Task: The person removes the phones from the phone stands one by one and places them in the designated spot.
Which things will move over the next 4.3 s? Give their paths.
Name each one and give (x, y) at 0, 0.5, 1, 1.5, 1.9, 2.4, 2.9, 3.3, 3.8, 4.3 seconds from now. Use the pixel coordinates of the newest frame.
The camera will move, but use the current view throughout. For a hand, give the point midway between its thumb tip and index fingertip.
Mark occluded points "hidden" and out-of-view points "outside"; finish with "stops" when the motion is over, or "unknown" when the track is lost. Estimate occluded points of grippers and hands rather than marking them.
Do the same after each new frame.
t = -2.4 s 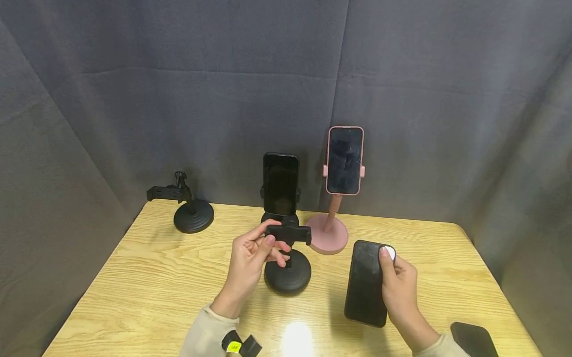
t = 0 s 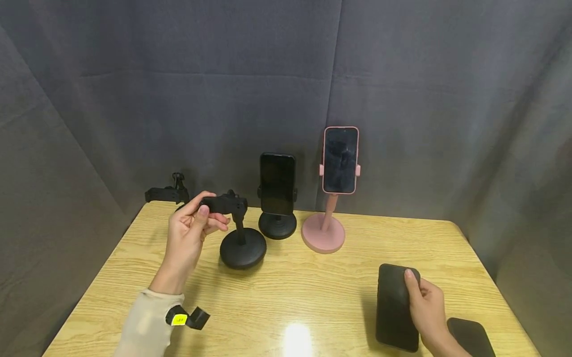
black phone stand with round base: (241, 235) (238, 228) (235, 220) (232, 214) (229, 212) stops
black smartphone: (398, 307) (406, 311) (410, 315) (411, 318) (413, 320) (415, 325) (421, 329) (429, 333) (432, 336) (434, 337)
left hand: (219, 199) (218, 191) (216, 183) stops
right hand: (396, 273) (404, 279) (407, 282) (409, 286) (407, 285) (411, 286) (417, 289) (421, 303) (426, 302) (424, 307)

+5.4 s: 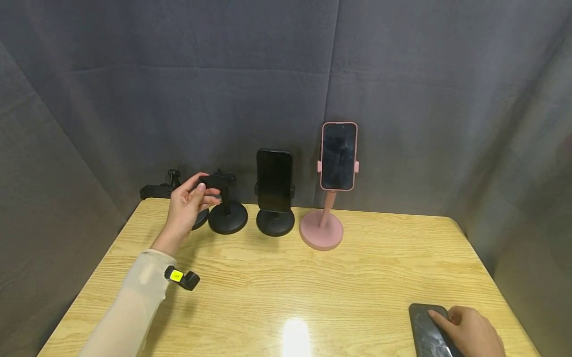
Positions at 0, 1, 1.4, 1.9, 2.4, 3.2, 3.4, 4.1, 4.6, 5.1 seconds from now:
black smartphone: (434, 336) (442, 342) (446, 346) (443, 342) stops
left hand: (214, 178) (214, 178) (215, 182) (215, 190) (219, 198) (235, 215) (239, 217) (248, 217) (249, 214) (249, 209)
right hand: (428, 312) (432, 313) (433, 314) (433, 310) (425, 298) (397, 288) (389, 286) (357, 277) (345, 268) (333, 258)

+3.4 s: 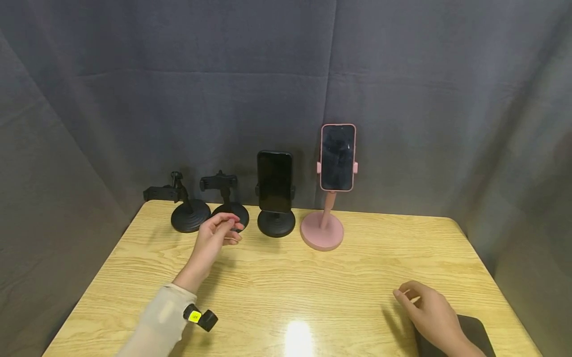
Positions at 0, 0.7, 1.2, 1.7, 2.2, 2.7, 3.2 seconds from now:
left hand: (240, 218) (250, 218) (250, 215) (250, 210) (252, 209) (252, 205) (255, 201)
right hand: (389, 286) (357, 277) (345, 268) (333, 258) (324, 248) (316, 237) (306, 225)

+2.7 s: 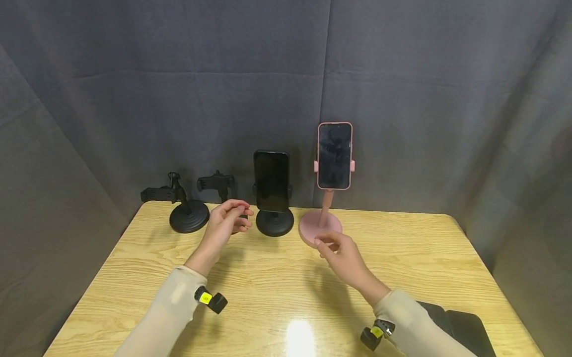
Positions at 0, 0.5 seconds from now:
right hand: (314, 236) (304, 224)

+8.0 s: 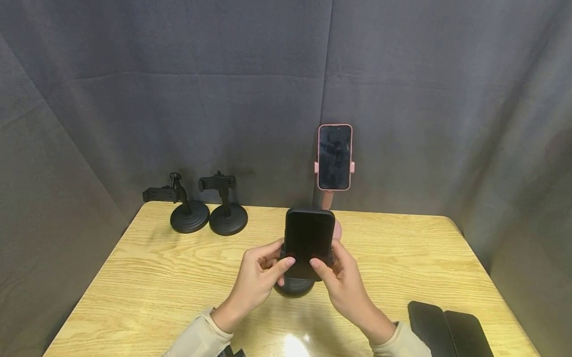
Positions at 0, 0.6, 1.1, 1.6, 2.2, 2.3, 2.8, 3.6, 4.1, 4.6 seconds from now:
left hand: (296, 243) (292, 248) (292, 249) (292, 248) (292, 249) (292, 249) (293, 249) (293, 246) (293, 243) (286, 249)
right hand: (310, 245) (307, 250) (312, 239) (312, 222) (301, 223) (300, 224) (302, 220) stops

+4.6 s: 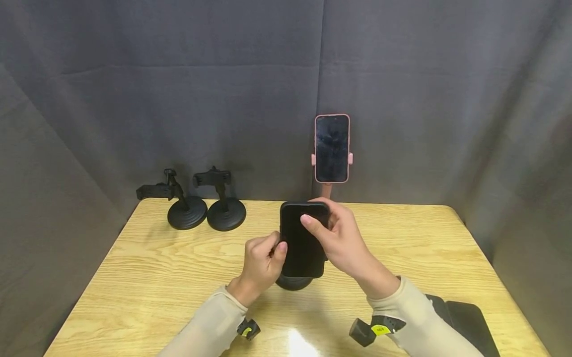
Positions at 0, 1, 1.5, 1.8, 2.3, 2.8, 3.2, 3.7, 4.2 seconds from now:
black phone stand with round base: (294, 283) (293, 281) (293, 280) (293, 281) (292, 278) (292, 276) (293, 276) (293, 273) (298, 268)
glossy black smartphone: (304, 239) (303, 239) (303, 238) (306, 238) (303, 235) (304, 232) (305, 232) (307, 226) (332, 194)
right hand: (301, 214) (301, 212) (301, 212) (303, 212) (302, 209) (302, 205) (303, 204) (305, 197) (336, 164)

